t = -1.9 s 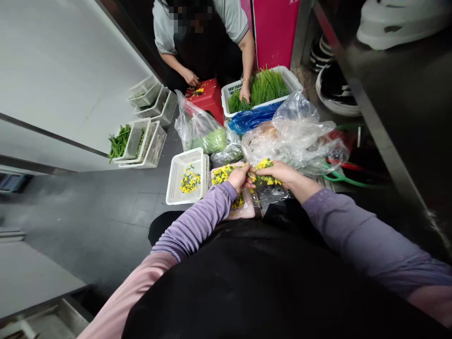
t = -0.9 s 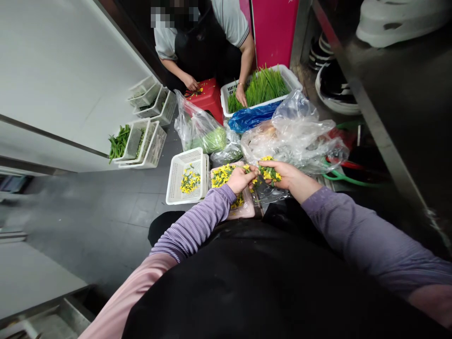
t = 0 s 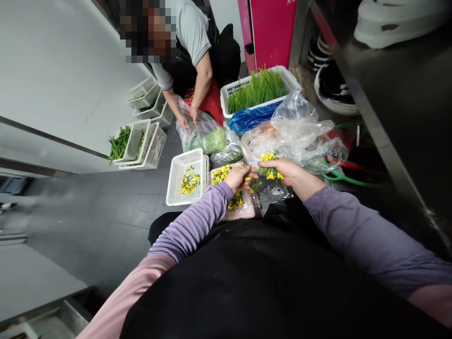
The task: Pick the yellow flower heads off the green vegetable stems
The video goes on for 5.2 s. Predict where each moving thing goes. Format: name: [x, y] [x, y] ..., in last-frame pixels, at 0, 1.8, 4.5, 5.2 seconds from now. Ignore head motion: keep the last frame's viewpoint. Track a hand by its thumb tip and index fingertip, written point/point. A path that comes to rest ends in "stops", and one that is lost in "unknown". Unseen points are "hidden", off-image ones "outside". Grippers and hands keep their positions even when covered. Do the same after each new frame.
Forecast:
bunch of yellow flower sprigs: [270, 168] [260, 171] hidden hidden
left hand: [254, 165]/[257, 171] [257, 175]/[253, 175] unknown
right hand: [258, 166]/[258, 165] [260, 181]/[264, 180] [250, 182]/[250, 183] [252, 175]/[252, 175]

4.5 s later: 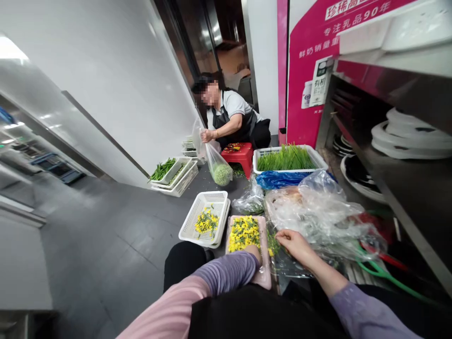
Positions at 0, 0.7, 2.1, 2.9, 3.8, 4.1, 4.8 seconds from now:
bunch of yellow flower sprigs: hidden [280, 235] [298, 238] [298, 247] [264, 239] [267, 236] [286, 232]
right hand: [277, 238]/[276, 239] [280, 232]/[280, 232] [293, 221]/[297, 231] [285, 228]/[290, 235] [263, 242]/[262, 240] [267, 237]/[266, 238] [285, 227]/[284, 229]

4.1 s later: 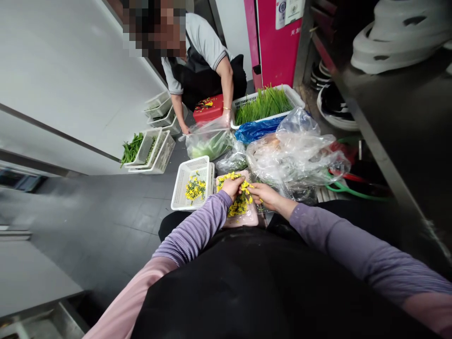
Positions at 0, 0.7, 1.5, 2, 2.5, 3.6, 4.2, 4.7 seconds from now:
bunch of yellow flower sprigs: [246, 188] [262, 180] [259, 187] [257, 186] [260, 184] [265, 183] [269, 179] [266, 186]
left hand: [247, 176]/[242, 182] [257, 184]/[255, 192] [246, 181]/[247, 182] [256, 190]/[258, 188] [261, 186]/[260, 190] [263, 178]/[256, 181] [270, 184]/[261, 189] [264, 184]/[256, 189]
right hand: [246, 189]/[246, 190] [262, 176]/[261, 178] [257, 182]/[258, 184] [258, 181]/[258, 182] [259, 178]/[261, 181] [264, 184]/[269, 188] [268, 172]/[266, 171] [262, 174]/[264, 179]

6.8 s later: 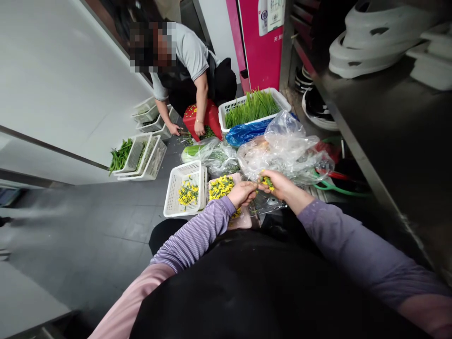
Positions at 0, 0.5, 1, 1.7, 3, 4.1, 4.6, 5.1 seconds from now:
bunch of yellow flower sprigs: [267, 183] [258, 186] [257, 184] [259, 184] [254, 194] [263, 180] [260, 186] [252, 191]
left hand: [259, 184]/[263, 191] [251, 175]/[255, 190] [252, 183]/[254, 184] [250, 183]/[252, 183] [247, 176]/[248, 173] [235, 211]/[238, 209] [226, 192]/[226, 192] [248, 179]/[246, 177]
right hand: [261, 175]/[263, 176] [248, 189]/[252, 189] [249, 183]/[252, 182] [251, 187]/[255, 186] [245, 193]/[247, 190] [255, 177]/[254, 173] [252, 185]/[251, 180] [243, 191]/[243, 190]

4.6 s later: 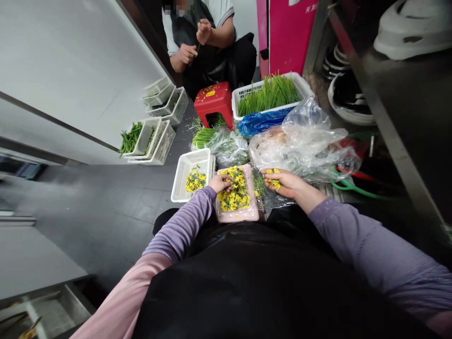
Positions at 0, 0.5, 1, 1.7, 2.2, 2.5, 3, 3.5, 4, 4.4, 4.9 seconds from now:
bunch of yellow flower sprigs: [273, 179] [265, 184] [266, 182] [265, 181] [273, 177] [279, 178] [276, 177] [275, 176] [272, 179] [272, 175] [292, 170]
left hand: [236, 183]/[235, 182] [262, 170]/[259, 168] [247, 166]/[247, 164] [262, 174]/[258, 175] [266, 180]/[260, 182] [266, 182]/[264, 183] [269, 180]/[265, 183] [269, 179]/[269, 183] [263, 170]/[268, 177] [264, 175]/[261, 178] [252, 184]/[250, 186]
right hand: [265, 178]/[264, 172] [256, 183]/[255, 181] [259, 180]/[265, 182] [261, 181]/[265, 181] [268, 171]/[272, 174] [268, 173]/[271, 173] [266, 170]/[270, 172] [269, 168]/[272, 168] [266, 178]/[268, 177] [267, 179]/[272, 180] [282, 165]/[284, 166]

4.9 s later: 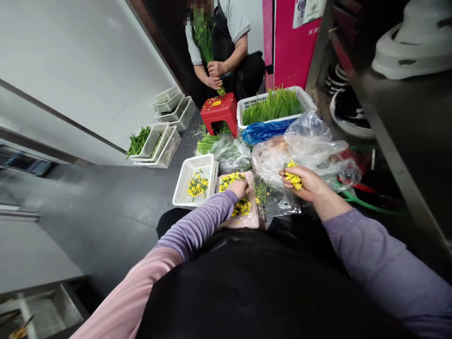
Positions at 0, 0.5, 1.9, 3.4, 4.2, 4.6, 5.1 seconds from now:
bunch of yellow flower sprigs: [293, 177] [274, 188] [283, 182] [274, 186] [279, 182] [277, 183] [272, 189]
left hand: [254, 190]/[251, 192] [251, 193]/[251, 195] [244, 212]/[246, 210] [257, 172]/[256, 173] [269, 183]/[265, 188] [261, 175]/[261, 180] [267, 186]/[267, 186]
right hand: [283, 172]/[285, 173] [264, 187]/[268, 184] [274, 175]/[276, 175] [265, 183]/[266, 182] [272, 176]/[268, 174] [267, 176]/[268, 171] [265, 180]/[269, 184]

